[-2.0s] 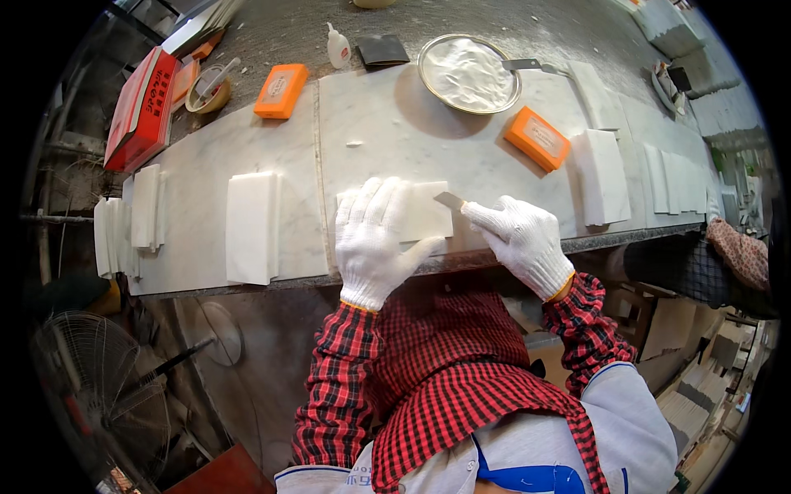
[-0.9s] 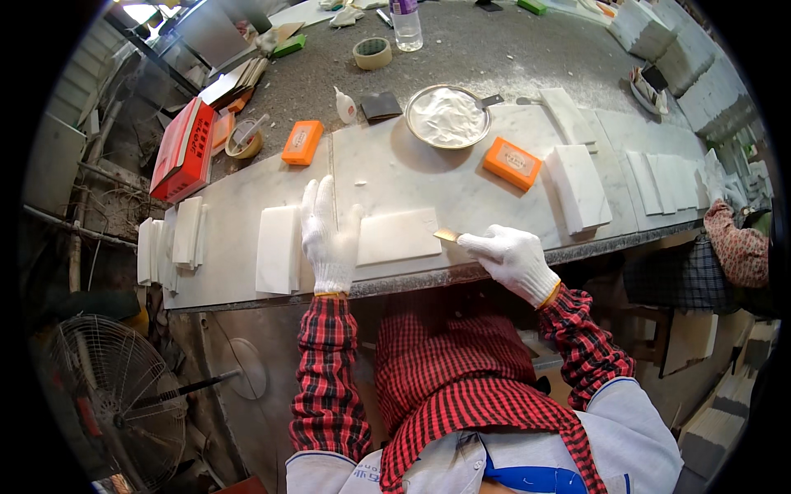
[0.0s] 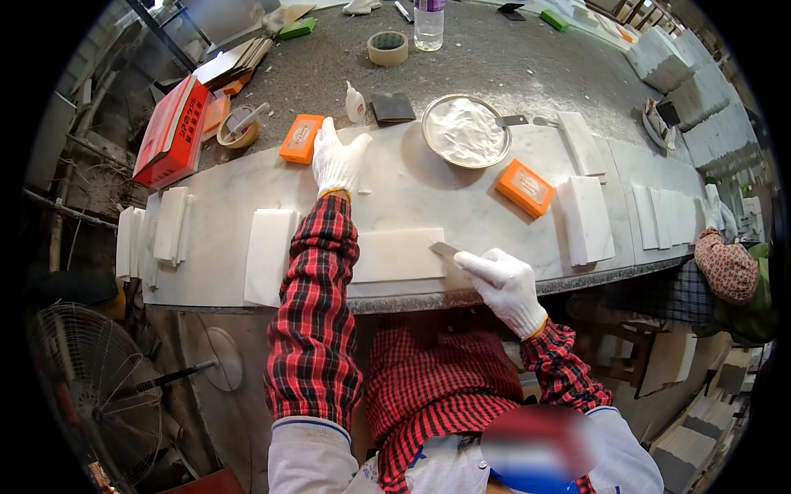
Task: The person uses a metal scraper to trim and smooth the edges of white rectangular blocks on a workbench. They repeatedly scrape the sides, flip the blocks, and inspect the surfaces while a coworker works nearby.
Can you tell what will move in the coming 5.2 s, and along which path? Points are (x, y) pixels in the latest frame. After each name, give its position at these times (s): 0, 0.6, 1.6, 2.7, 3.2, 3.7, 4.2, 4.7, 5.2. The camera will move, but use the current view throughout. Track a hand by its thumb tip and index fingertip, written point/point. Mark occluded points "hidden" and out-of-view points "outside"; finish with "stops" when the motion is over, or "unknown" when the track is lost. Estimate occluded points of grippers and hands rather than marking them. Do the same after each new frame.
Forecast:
flat metal scraper blade: (449, 252) (507, 215) stops
small white glue bottle: (355, 104) (355, 104) (407, 291) (416, 284) (417, 284) (415, 284) (416, 280) stops
left hand: (367, 138)/(326, 120) (363, 121)/(332, 109) (402, 292)/(400, 287) (404, 279)/(407, 284) (402, 280)/(406, 284) (402, 278)/(406, 280) (402, 272)/(407, 275) stops
right hand: (474, 276)/(461, 258) (517, 239)/(516, 222) (514, 233)/(516, 219) (512, 234)/(515, 220) unknown

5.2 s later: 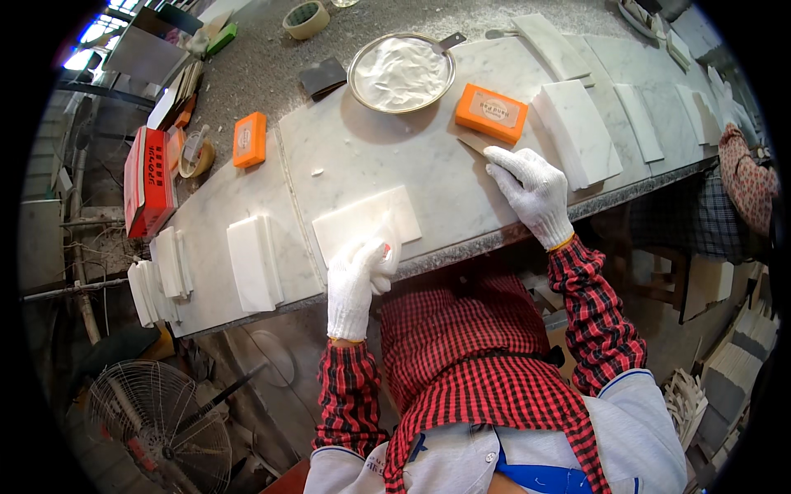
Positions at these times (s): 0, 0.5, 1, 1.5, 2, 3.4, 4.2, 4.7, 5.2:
white rectangular marble tile: (367, 224) (367, 224) (367, 224) (367, 224) (366, 222) (373, 100) (379, 241) (369, 229) (377, 230)
flat metal scraper blade: (476, 146) (477, 146) (480, 147) (476, 145) (482, 145) (453, 56) (506, 186) (450, 192) (411, 204)
small white glue bottle: (384, 248) (337, 199) (285, 95) stops
left hand: (372, 241)/(384, 242) (336, 199)/(332, 179) (294, 96)/(278, 97) (284, 116)/(246, 109) (368, 255)/(338, 203) (348, 105)/(338, 94) (375, 267)/(371, 212) (377, 260)/(369, 192) (406, 264)/(387, 204)
right hand: (492, 169)/(491, 151) (493, 169)/(492, 151) (495, 171)/(493, 154) (491, 168)/(490, 151) (504, 157)/(495, 139) (486, 70)/(473, 51) (522, 205)/(519, 176) (475, 189)/(464, 179) (435, 191)/(421, 185)

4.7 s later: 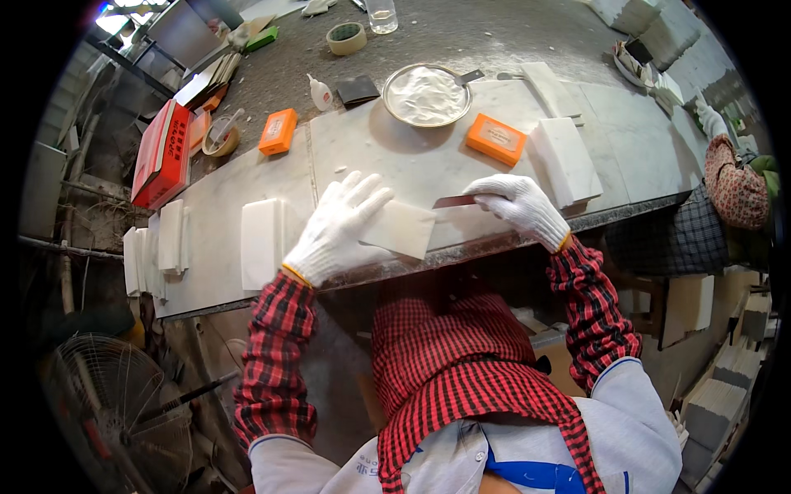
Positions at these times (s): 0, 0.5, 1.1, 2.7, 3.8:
flat metal scraper blade: (457, 201) (422, 209) (427, 213) (439, 212) (423, 225)
left hand: (385, 255)/(389, 190) (410, 263)/(402, 205) (405, 265)/(406, 206) (391, 249)/(373, 215) (416, 262)/(412, 212)
right hand: (480, 201)/(471, 192) (444, 200)/(433, 193) (453, 212)/(439, 207) (463, 215)/(454, 204) (449, 239)/(431, 217)

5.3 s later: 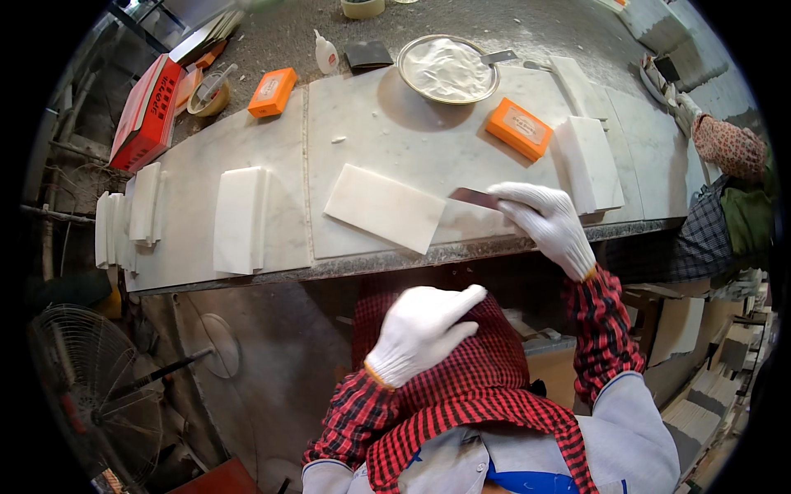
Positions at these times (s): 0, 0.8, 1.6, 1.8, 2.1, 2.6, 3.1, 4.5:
flat metal scraper blade: (476, 199) (410, 196) (417, 217) (412, 203) (410, 202) (412, 202) (498, 214) (485, 96)
left hand: (468, 328)/(474, 289) (412, 265)/(378, 189) (414, 265)/(374, 190) (411, 261)/(375, 191) (410, 260)/(374, 191) (408, 260)/(375, 190) (429, 270)/(399, 189) (412, 293)/(398, 244)
right hand: (502, 210)/(492, 193) (460, 205)/(424, 186) (463, 229)/(426, 206) (456, 221)/(424, 197) (453, 223)/(426, 200) (445, 220)/(422, 201) (515, 235)/(504, 215) (505, 110)/(496, 97)

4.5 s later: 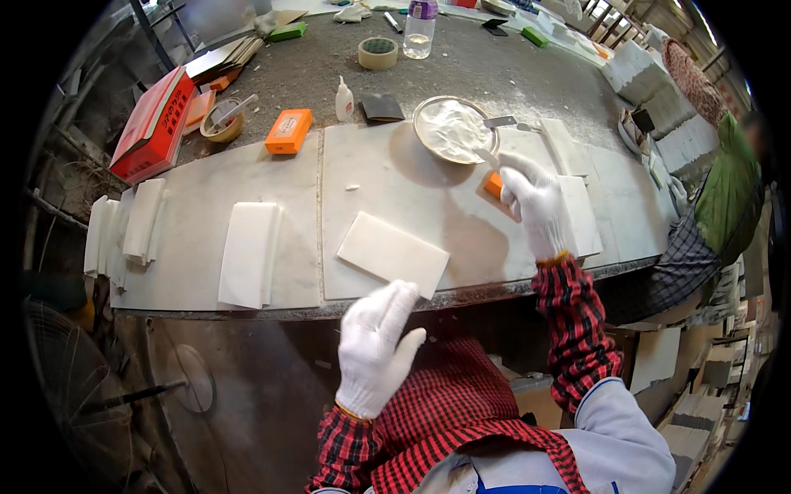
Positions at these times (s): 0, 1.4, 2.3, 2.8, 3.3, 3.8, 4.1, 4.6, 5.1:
white rectangular marble tile: (393, 253) (437, 282) (483, 342) (485, 305) (502, 297) (494, 293) (492, 280) (590, 226) (571, 212)
left hand: (417, 333)/(411, 287) (450, 308)/(398, 248) (500, 347)/(456, 287) (448, 290)/(460, 267) (452, 296)/(466, 259) (450, 291)/(460, 257) (464, 299)/(455, 255) (362, 280)/(321, 233) (258, 291)/(209, 260)
right hand: (504, 170)/(496, 158) (468, 306)/(474, 262) (492, 268)/(488, 252) (526, 293)/(496, 284) (504, 323)/(524, 278) (492, 322)/(517, 273) (479, 335)/(517, 266) (569, 254)/(607, 226) (559, 234)/(588, 211)

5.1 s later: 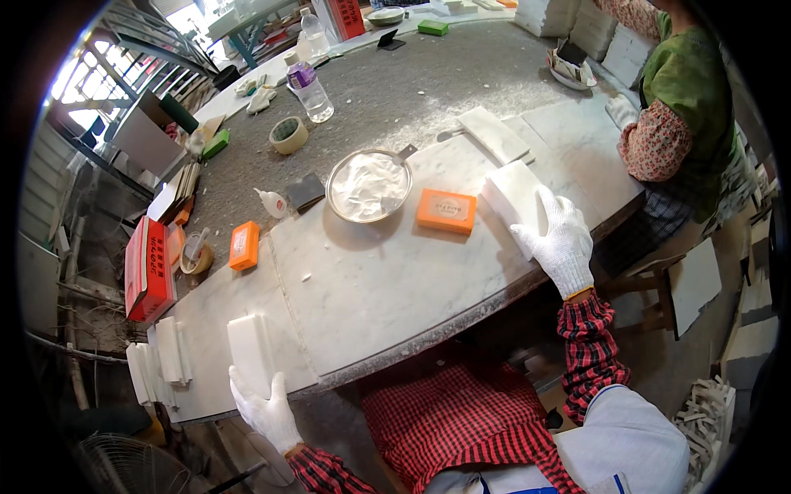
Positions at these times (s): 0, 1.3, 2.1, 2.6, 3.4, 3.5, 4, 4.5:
white rectangular marble tile: (248, 356) (409, 338) (379, 326) (381, 322) stops
left hand: (276, 379)/(230, 367) (404, 377)/(338, 339) (395, 369)/(328, 356) (369, 357)/(331, 311) (373, 355)/(344, 299) (373, 354)/(344, 298) (373, 355)/(348, 304) (374, 358)/(345, 306)
right hand: (521, 228)/(543, 189) (450, 290)/(434, 275) (375, 273)/(365, 271) (420, 281)/(410, 263) (434, 256)/(428, 242) (437, 251)/(432, 237) (426, 224)/(434, 197) (401, 185)/(402, 180)

